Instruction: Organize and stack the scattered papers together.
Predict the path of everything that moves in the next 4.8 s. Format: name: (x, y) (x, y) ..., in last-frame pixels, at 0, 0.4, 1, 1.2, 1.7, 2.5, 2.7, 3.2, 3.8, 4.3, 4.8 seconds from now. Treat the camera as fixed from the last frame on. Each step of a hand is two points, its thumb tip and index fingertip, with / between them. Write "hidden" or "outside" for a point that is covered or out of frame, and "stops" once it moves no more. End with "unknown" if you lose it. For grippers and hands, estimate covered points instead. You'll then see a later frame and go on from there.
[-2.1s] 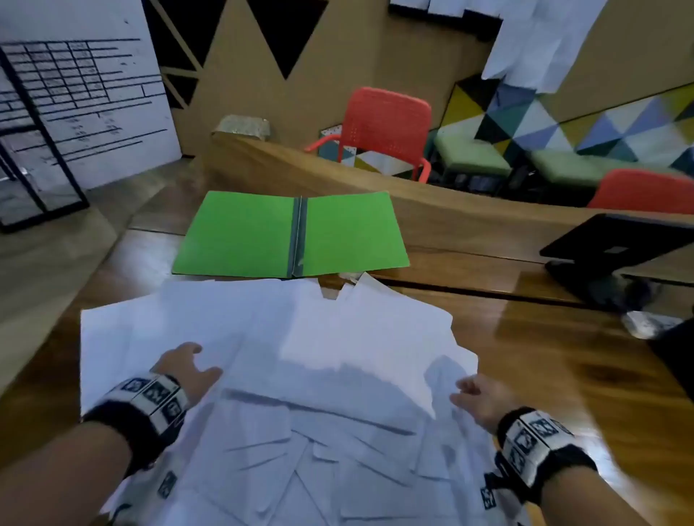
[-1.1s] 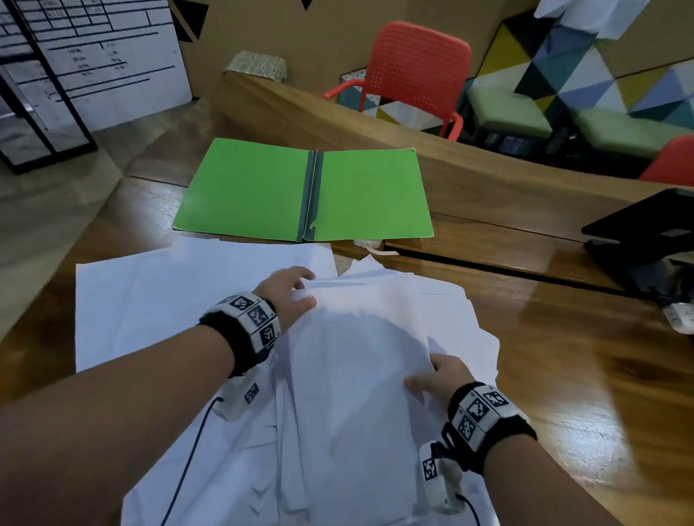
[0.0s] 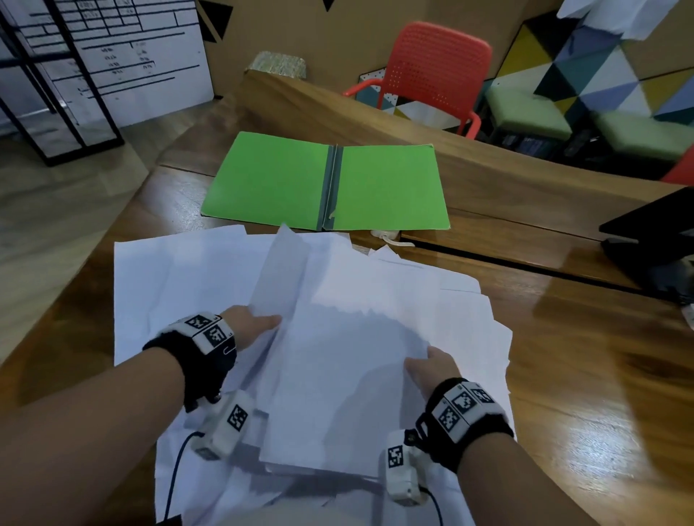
pile of white paper sheets: (336, 369) (329, 367) (326, 366) (329, 366) (333, 363) (342, 368) (339, 375) (330, 368) (324, 365) stops
left hand: (279, 316)/(252, 322) (265, 352)/(252, 343) (272, 355)/(245, 342) (272, 353)/(240, 339) (270, 354)/(240, 341) (287, 326)/(259, 334) (292, 335)/(265, 333) (274, 361)/(262, 357) (284, 355)/(273, 343) (265, 348)/(245, 337) (265, 347)/(244, 336)
right hand: (409, 363)/(413, 354) (435, 356)/(447, 344) (509, 377)/(521, 384) (487, 395)/(507, 399) (589, 320)/(600, 323) (439, 376)/(448, 370) (426, 391)/(434, 370) (430, 352)/(427, 359) (401, 401)/(393, 410) (423, 367)/(441, 372) (457, 367)/(479, 360)

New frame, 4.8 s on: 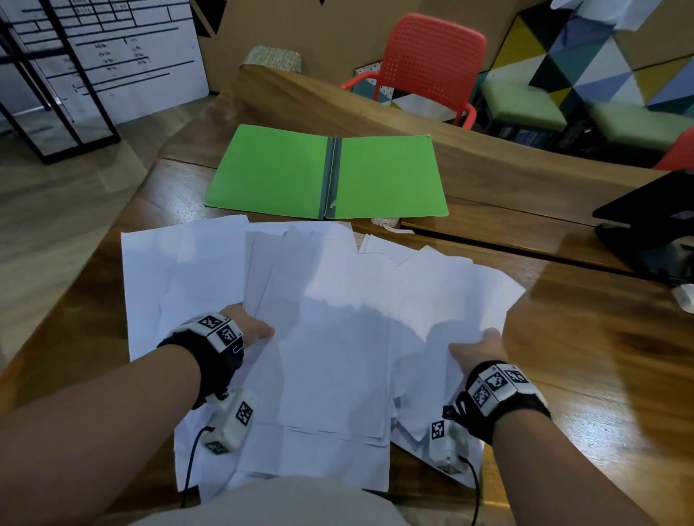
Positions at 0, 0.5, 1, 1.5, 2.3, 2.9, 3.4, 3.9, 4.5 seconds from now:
pile of white paper sheets: (327, 347) (329, 348) (336, 352) (325, 345) (322, 345) (339, 353) (355, 347) (346, 363) (334, 348)
left hand: (272, 331)/(251, 321) (273, 333)/(250, 323) (284, 304)/(246, 310) (266, 329)/(239, 320) (267, 329)/(240, 324) (314, 327)/(287, 330) (322, 347)/(323, 338) (214, 306)/(183, 288) (216, 238)/(209, 230)
right hand: (457, 346)/(478, 339) (521, 336)/(524, 354) (423, 347)/(437, 332) (450, 368)/(482, 380) (434, 359)/(446, 360) (411, 358)/(426, 345) (391, 370)/(405, 378) (421, 374)/(442, 378) (421, 376)/(442, 380)

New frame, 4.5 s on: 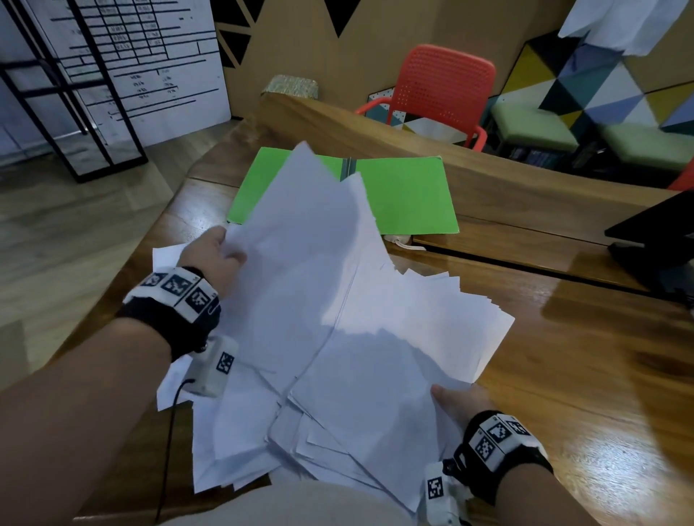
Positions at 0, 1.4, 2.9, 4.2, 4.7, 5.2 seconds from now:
pile of white paper sheets: (347, 358) (352, 365) (361, 355) (363, 343) (363, 306) (357, 340)
left hand: (239, 251)/(233, 243) (277, 302)/(263, 294) (288, 320)/(271, 319) (282, 296)/(275, 314) (321, 318)/(322, 308) (254, 334)/(224, 313)
right hand: (432, 389)/(453, 395) (434, 399)/(446, 401) (433, 381)/(439, 386) (401, 365)/(408, 358) (391, 330)/(393, 332) (415, 351)/(426, 361)

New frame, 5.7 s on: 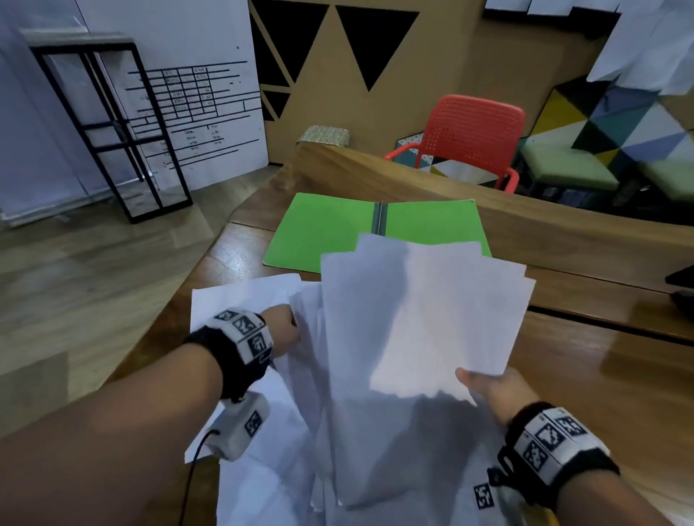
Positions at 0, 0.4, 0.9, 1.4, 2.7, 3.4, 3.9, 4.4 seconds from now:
pile of white paper sheets: (401, 385) (388, 397) (377, 403) (374, 381) (355, 399) (356, 391) (380, 388) (391, 393)
left hand: (301, 328)/(304, 330) (328, 347)/(325, 371) (257, 401)/(239, 381) (281, 337)/(277, 330) (280, 364)/(269, 347) (304, 358)/(310, 337) (318, 384)/(323, 337) (256, 353)/(250, 341)
right hand: (452, 372)/(457, 369) (422, 383)/(444, 394) (435, 407)/(454, 419) (419, 370)/(424, 375) (405, 411)/(406, 412) (396, 394)/(404, 401) (430, 383)/(440, 380) (460, 401)/(465, 399)

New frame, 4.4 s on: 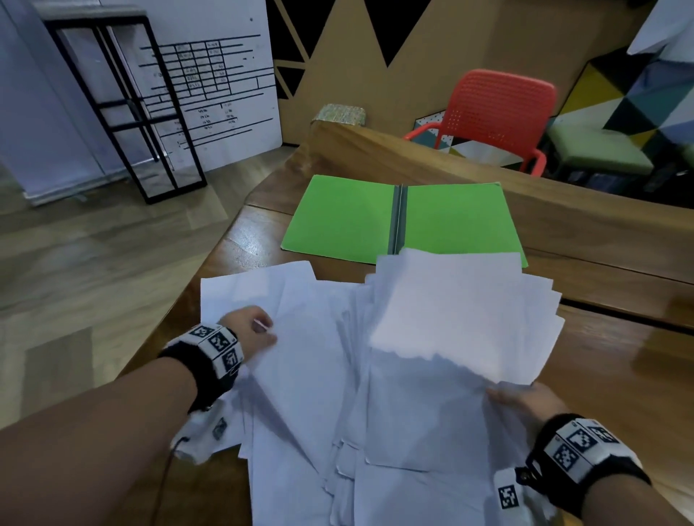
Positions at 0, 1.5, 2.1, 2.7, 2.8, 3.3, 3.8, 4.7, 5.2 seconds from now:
pile of white paper sheets: (412, 385) (405, 397) (406, 388) (408, 372) (406, 388) (411, 388) (415, 388) (418, 389) (410, 376)
left hand: (275, 339)/(269, 327) (290, 375)/(257, 337) (298, 333)/(265, 319) (297, 344)/(286, 334) (308, 386)/(302, 376) (296, 347)/(287, 345) (296, 324)/(287, 330) (366, 386)/(348, 361) (363, 404)/(363, 381)
right hand: (484, 395)/(487, 393) (485, 402)/(500, 418) (488, 412)/(498, 425) (480, 399)/(469, 417) (459, 401)/(468, 420) (498, 402)/(505, 415) (519, 387)/(524, 397) (458, 405)/(467, 415) (448, 391)/(455, 394)

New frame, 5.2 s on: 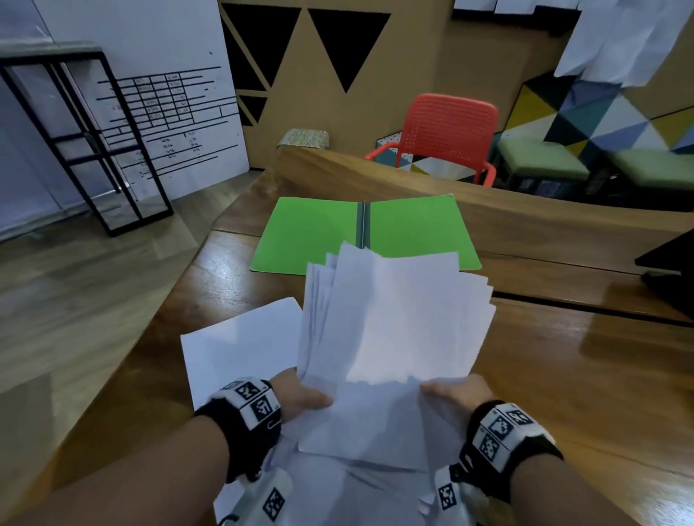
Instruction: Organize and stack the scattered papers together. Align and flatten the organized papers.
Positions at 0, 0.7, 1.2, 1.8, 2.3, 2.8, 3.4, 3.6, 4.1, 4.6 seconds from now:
pile of white paper sheets: (380, 380) (346, 384) (362, 406) (380, 384) (376, 383) (365, 404) (363, 345) (392, 213) (389, 293) (403, 259)
left hand: (335, 409)/(335, 389) (313, 397)/(303, 392) (324, 403)/(315, 382) (300, 366)/(266, 348) (283, 385)/(282, 368) (300, 391)/(285, 371) (311, 344)/(293, 338) (321, 265)/(316, 264) (334, 307)/(320, 267) (362, 234)/(350, 220)
right hand: (416, 390)/(424, 392) (456, 435)/(449, 422) (444, 384)/(444, 382) (420, 402)/(435, 396) (433, 388)/(441, 397) (410, 384)/(430, 392) (411, 349)/(423, 334) (451, 271)/(469, 274) (442, 305)/(446, 297) (441, 264)/(448, 243)

